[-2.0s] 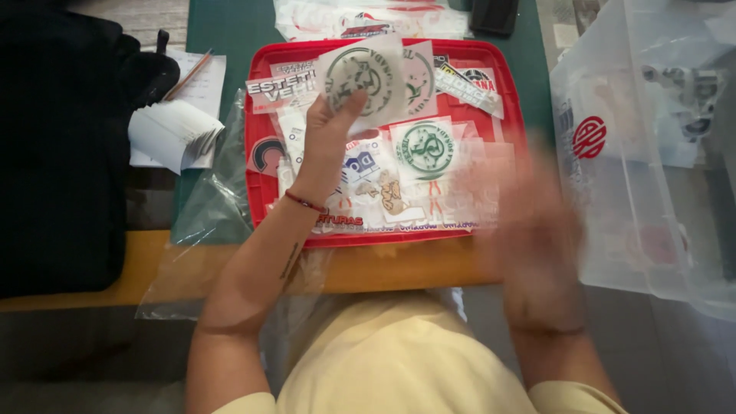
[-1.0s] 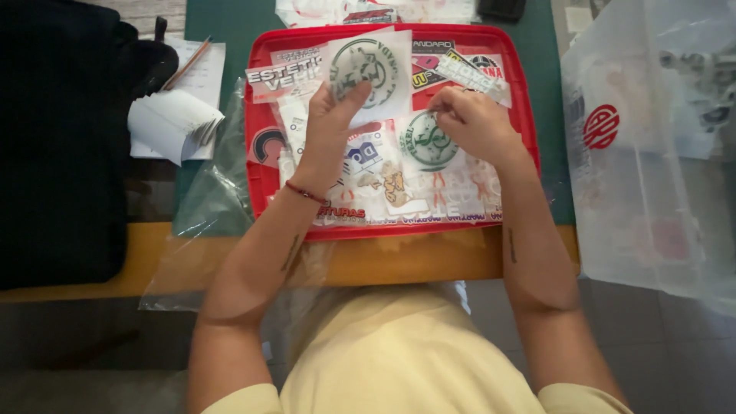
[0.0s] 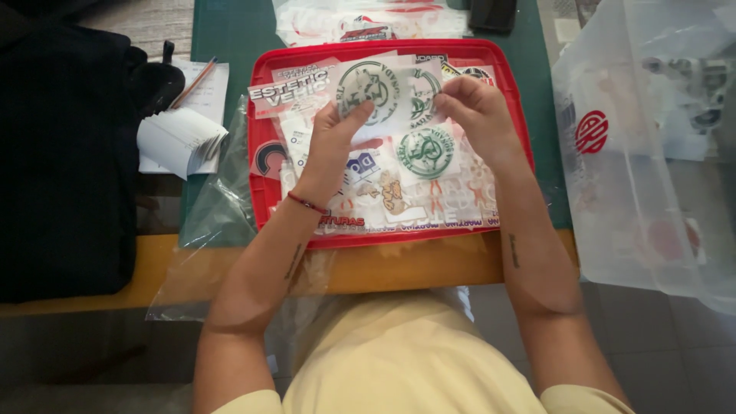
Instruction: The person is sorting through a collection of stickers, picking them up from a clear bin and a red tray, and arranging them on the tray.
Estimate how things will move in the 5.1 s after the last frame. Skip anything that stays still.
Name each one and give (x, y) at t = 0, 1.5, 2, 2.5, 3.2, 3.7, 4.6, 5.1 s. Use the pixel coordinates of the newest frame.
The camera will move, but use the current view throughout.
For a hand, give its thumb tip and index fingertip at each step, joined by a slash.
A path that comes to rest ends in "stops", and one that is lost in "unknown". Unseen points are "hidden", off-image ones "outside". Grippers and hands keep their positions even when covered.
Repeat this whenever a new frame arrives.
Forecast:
stack of translucent round-logo stickers: (371, 93) (352, 86) (343, 79) (350, 83) (354, 86) (361, 90) (374, 99) (381, 103)
green round-logo sticker: (419, 94) (440, 82) (434, 139) (423, 149) (423, 149) hidden hidden hidden
green round-logo sticker: hidden (404, 81) (391, 73) (401, 80) (443, 96) (425, 146) (424, 154) (424, 154)
left hand: (375, 99)/(374, 93) (356, 95)/(357, 85) (342, 88)/(339, 74) (349, 87)/(346, 78) (356, 95)/(354, 81) (362, 93)/(357, 84) (380, 105)/(378, 98) (386, 109)/(384, 102)
right hand: (433, 98)/(433, 100) (462, 76)/(470, 73) (437, 113)/(430, 112) (431, 112)/(421, 105) (468, 86)/(457, 86) (432, 126)/(428, 117) (432, 95)/(433, 109) (441, 87)/(441, 103)

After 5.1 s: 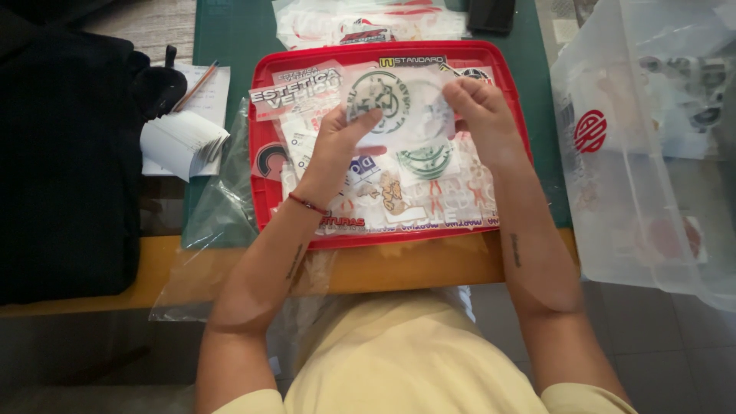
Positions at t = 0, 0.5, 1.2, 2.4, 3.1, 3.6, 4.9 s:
stack of translucent round-logo stickers: (381, 103) (366, 90) (341, 74) (347, 77) (348, 79) (350, 79) (253, 15)
green round-logo sticker: (425, 109) (441, 103) (421, 145) (425, 143) (416, 145) (422, 151) (422, 151)
left hand: (386, 109)/(383, 103) (364, 100)/(364, 94) (335, 86)/(330, 74) (341, 89)/(337, 74) (342, 90)/(338, 75) (344, 89)/(339, 75) (265, 23)/(244, 2)
right hand: (440, 87)/(440, 103) (467, 78)/(458, 81) (424, 127)/(400, 128) (436, 153)/(431, 123) (410, 158)/(407, 115) (410, 150)/(410, 113) (506, 102)/(508, 82)

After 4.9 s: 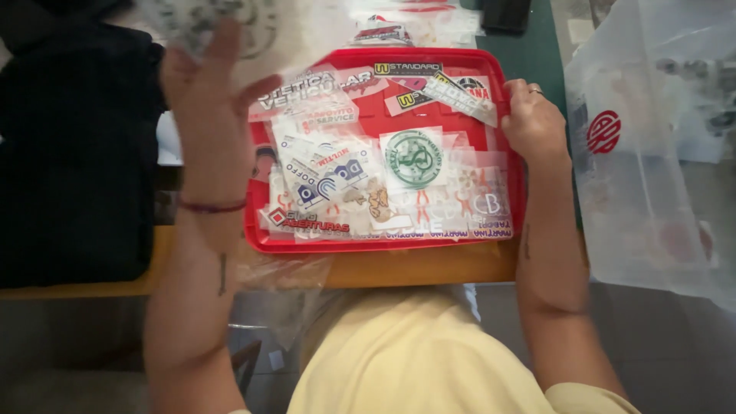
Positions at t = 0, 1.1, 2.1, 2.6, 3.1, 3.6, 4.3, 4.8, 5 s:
stack of translucent round-logo stickers: (230, 25) (390, 109) (374, 97) (382, 102) (372, 92) (370, 91) (362, 88) (355, 83) (356, 84)
white round-logo sticker: hidden hidden (452, 84) (433, 96) (441, 90) (453, 89) (460, 82) (483, 61) (481, 60)
left hand: (239, 35)/(225, 10) (387, 112)/(385, 108) (370, 105)/(373, 99) (376, 106)/(376, 101) (366, 101)/(367, 93) (365, 103)/(366, 92) (362, 98)/(364, 89) (353, 94)/(351, 79) (355, 96)/(354, 82)
right hand: (507, 111)/(510, 90) (437, 103)/(428, 103) (469, 82)/(469, 49) (433, 106)/(434, 100) (458, 91)/(449, 70) (478, 90)/(471, 44) (486, 91)/(467, 54) (507, 66)/(507, 59) (497, 64)/(499, 67)

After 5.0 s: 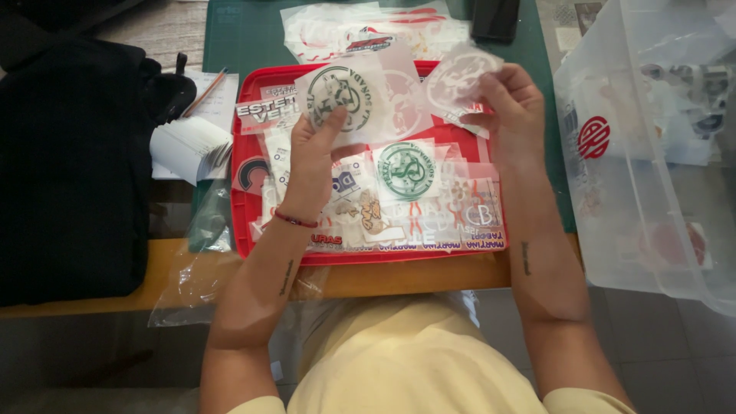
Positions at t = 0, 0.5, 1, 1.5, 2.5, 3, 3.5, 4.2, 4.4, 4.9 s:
stack of translucent round-logo stickers: (345, 98) (348, 101) (368, 108) (372, 111) (376, 120) (389, 124) (379, 116) (377, 118) stops
white round-logo sticker: (462, 80) (438, 90) (411, 107) (411, 112) (482, 134) (489, 139) (489, 139) hidden hidden hidden
white round-logo sticker: hidden hidden hidden hidden hidden hidden (429, 115) (479, 131) hidden hidden
white round-logo sticker: hidden hidden hidden hidden hidden hidden hidden (418, 122) (424, 118) (483, 126)
left hand: (344, 110)/(343, 96) (348, 105)/(346, 99) (360, 113)/(359, 105) (363, 119)/(363, 105) (371, 126)/(370, 117) (383, 132)/(385, 123) (371, 125)/(373, 118) (370, 127)/(372, 119) (373, 132)/(377, 126) (371, 130)/(369, 121)
right hand: (483, 78)/(486, 80) (427, 116)/(423, 115) (398, 156)/(394, 142) (418, 116)/(417, 118) (489, 122)/(509, 110) (419, 129)/(422, 143) (440, 111)/(436, 123) (486, 103)/(502, 85) (440, 120)/(434, 120) (505, 113)/(513, 106)

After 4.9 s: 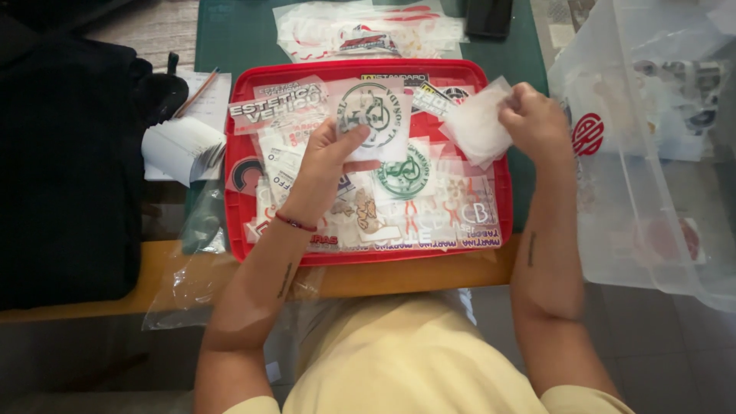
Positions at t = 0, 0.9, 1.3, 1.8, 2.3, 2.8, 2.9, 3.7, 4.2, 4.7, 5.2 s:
stack of translucent round-logo stickers: (369, 117) (375, 113) (378, 115) (385, 128) (373, 125) (335, 115) (333, 116) (350, 116) (368, 119) (378, 122) (380, 123)
green round-logo sticker: hidden hidden hidden (401, 114) (424, 113) (424, 110) (424, 110) (396, 164) (397, 168) (404, 172) (404, 172)
white round-logo sticker: (478, 123) (473, 149) hidden hidden hidden hidden hidden hidden hidden hidden hidden
white round-logo sticker: hidden (438, 112) (477, 123) (462, 134) (462, 134) (462, 134) (462, 134) (462, 134) (462, 134) (480, 123) (477, 124)
left hand: (366, 127)/(365, 118) (366, 124)/(364, 124) (367, 125)/(364, 123) (378, 132)/(378, 125) (368, 124)/(371, 122) (320, 109)/(324, 109) (321, 109)/(325, 109) (328, 107)/(338, 109) (353, 111)/(362, 113) (362, 118)/(372, 120) (368, 125)/(377, 122)
right hand: (500, 110)/(508, 102) (439, 112)/(442, 114) (502, 110)/(510, 107) (433, 118)/(417, 120) (441, 109)/(439, 114) (449, 103)/(445, 109) (450, 104)/(445, 109) (424, 154)/(412, 122) (426, 153)/(419, 125) (479, 133)/(503, 115) (478, 140)/(508, 118)

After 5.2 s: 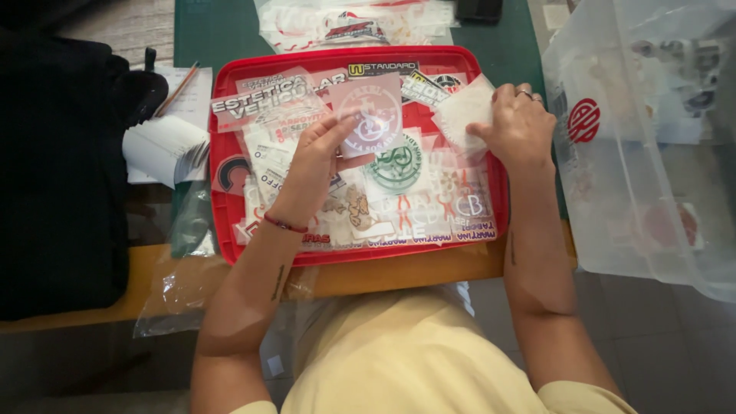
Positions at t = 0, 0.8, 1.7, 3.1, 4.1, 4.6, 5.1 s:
stack of translucent round-logo stickers: (368, 116) (377, 121) (386, 127) (391, 126) (386, 126) (387, 125) (399, 138)
white round-logo sticker: (467, 115) (466, 114) (370, 157) (474, 125) (412, 171) (413, 170) hidden
left hand: (355, 119)/(365, 114) (364, 137)/(371, 108) (372, 139)/(379, 113) (374, 141)/(380, 125) (370, 139)/(377, 112) (373, 138)/(377, 111) (383, 149)/(392, 126)
right hand: (471, 129)/(500, 105) (490, 106)/(507, 95) (438, 105)/(427, 98) (486, 90)/(479, 87) (418, 122)/(419, 118) (421, 120)/(418, 118) (432, 97)/(427, 76)

